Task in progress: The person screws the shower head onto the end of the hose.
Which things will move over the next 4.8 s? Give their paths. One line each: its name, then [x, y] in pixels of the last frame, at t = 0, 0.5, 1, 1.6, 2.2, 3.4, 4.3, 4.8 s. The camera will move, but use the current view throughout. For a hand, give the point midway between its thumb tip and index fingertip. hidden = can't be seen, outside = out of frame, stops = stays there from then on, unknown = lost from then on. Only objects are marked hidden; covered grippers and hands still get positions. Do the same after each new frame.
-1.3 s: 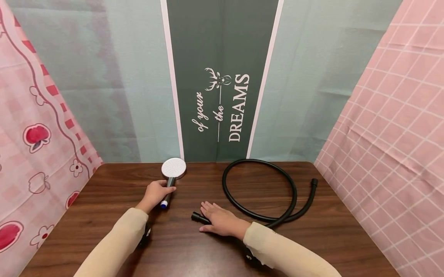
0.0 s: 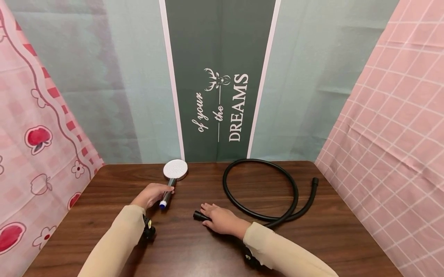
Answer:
chrome shower head with white face: [173, 178] [175, 179] [177, 180] [172, 166] [169, 155] [164, 152] [162, 157] [161, 157]
left hand: [176, 191] [179, 192] [181, 193] [180, 180] [179, 168] stops
right hand: [205, 220] [205, 219] [207, 214] [208, 213] [207, 209] [211, 202] [209, 201] [207, 198]

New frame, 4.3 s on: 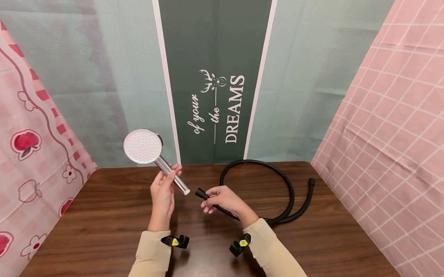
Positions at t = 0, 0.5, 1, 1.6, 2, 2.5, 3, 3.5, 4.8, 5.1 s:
right hand: [206, 204] [203, 201] [202, 198] [201, 200] [203, 195] [204, 192] [203, 193] stops

